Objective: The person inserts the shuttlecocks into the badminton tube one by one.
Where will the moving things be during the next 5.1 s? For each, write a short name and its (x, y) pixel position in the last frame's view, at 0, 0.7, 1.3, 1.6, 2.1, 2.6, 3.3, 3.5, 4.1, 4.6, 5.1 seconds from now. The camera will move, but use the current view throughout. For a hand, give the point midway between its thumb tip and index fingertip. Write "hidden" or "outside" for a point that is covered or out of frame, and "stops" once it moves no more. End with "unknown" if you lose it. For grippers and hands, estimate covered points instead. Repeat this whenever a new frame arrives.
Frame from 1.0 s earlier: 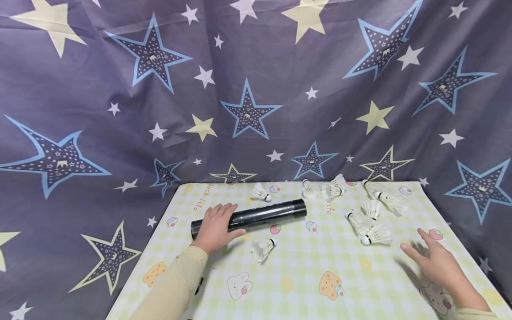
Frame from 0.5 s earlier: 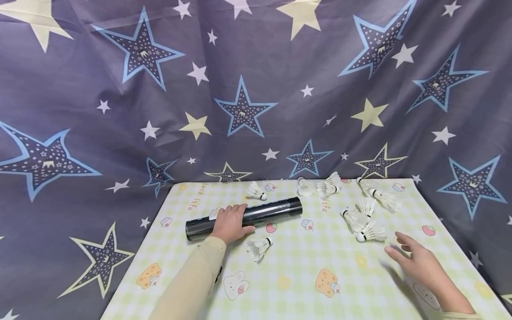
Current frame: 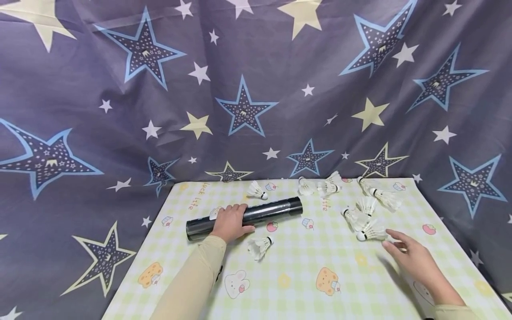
black badminton tube: (245, 218) (245, 218) (245, 218) (244, 219) (233, 219) (240, 227) (244, 228) (245, 228) (238, 226) (229, 226) (232, 226)
white feather shuttlecock: (371, 232) (365, 231) (363, 231) (363, 228) (359, 205) (315, 211) (312, 215) (313, 214) hidden hidden hidden
left hand: (245, 215) (245, 216) (245, 217) (243, 217) (231, 217) (238, 226) (241, 228) (242, 227) (236, 225) (229, 223) (232, 223)
right hand: (376, 234) (366, 232) (360, 230) (361, 224) (362, 202) (316, 206) (296, 211) (294, 210) (302, 207) (266, 247) (258, 253)

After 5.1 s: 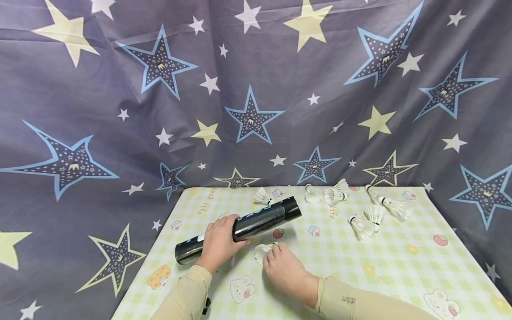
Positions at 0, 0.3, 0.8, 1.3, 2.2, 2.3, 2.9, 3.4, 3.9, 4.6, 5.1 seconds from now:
black badminton tube: (238, 230) (236, 231) (245, 236) (250, 240) (253, 241) (253, 241) (250, 241) (246, 242) (245, 244) (248, 243) (251, 244)
white feather shuttlecock: (263, 253) (293, 237) (341, 215) (316, 230) hidden hidden hidden hidden hidden hidden hidden
white feather shuttlecock: (361, 227) (361, 227) (361, 227) (361, 227) (361, 227) (361, 227) (361, 227) (361, 227) (355, 227) (318, 233) (319, 232)
left hand: (238, 228) (237, 229) (244, 235) (250, 239) (251, 240) (251, 240) (248, 239) (246, 241) (244, 243) (247, 243) (250, 244)
right hand: (264, 258) (298, 243) (341, 214) (307, 230) (295, 248) (294, 248) (306, 239) (356, 222) (350, 220) (318, 229) (307, 233)

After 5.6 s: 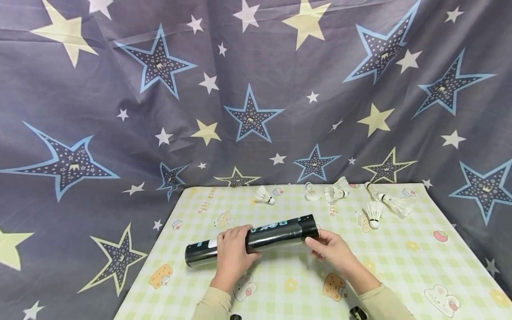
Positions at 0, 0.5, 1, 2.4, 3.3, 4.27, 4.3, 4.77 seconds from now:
white feather shuttlecock: (373, 213) (373, 213) (369, 215) (371, 218) (319, 231) hidden hidden hidden
right hand: (299, 238) (300, 241) (359, 209) (370, 215) (318, 234) (295, 247) (295, 247) (313, 235)

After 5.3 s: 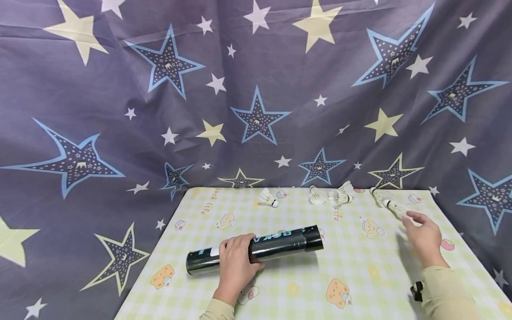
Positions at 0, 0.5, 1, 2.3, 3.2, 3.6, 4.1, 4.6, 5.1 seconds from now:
white feather shuttlecock: (398, 210) (381, 217) (358, 219) (356, 227) (334, 236) (332, 238) (328, 235) hidden hidden
white feather shuttlecock: (378, 196) (368, 207) (340, 220) (336, 224) stops
right hand: (398, 213) (382, 215) (349, 217) (354, 221) (330, 232) (320, 234) (314, 244) (310, 246) (301, 250)

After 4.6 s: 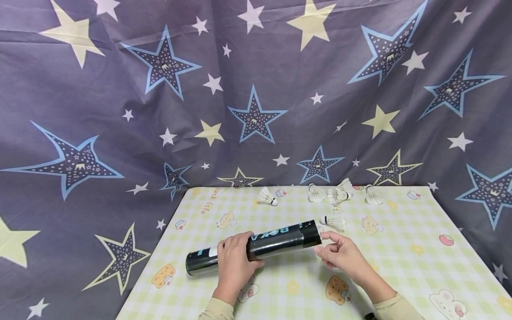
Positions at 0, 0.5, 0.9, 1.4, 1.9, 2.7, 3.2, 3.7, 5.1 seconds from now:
white feather shuttlecock: (334, 221) (334, 221) (334, 221) (334, 221) (333, 221) (332, 221) (336, 226) (335, 227) (322, 234)
right hand: (308, 244) (299, 247) (304, 245) (334, 224) (334, 219) (331, 218) (337, 220) (338, 219) (313, 234)

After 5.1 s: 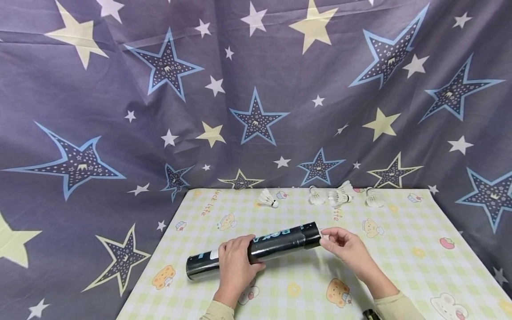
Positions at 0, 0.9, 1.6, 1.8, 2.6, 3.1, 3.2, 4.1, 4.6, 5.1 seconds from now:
white feather shuttlecock: (373, 197) (373, 197) (373, 197) (373, 197) (370, 196) (370, 196) (371, 196) (373, 207) (351, 234) (328, 245)
right hand: (314, 236) (303, 246) (313, 241) (331, 229) (361, 194) (366, 195) (366, 195) (375, 206) (352, 229) (320, 241)

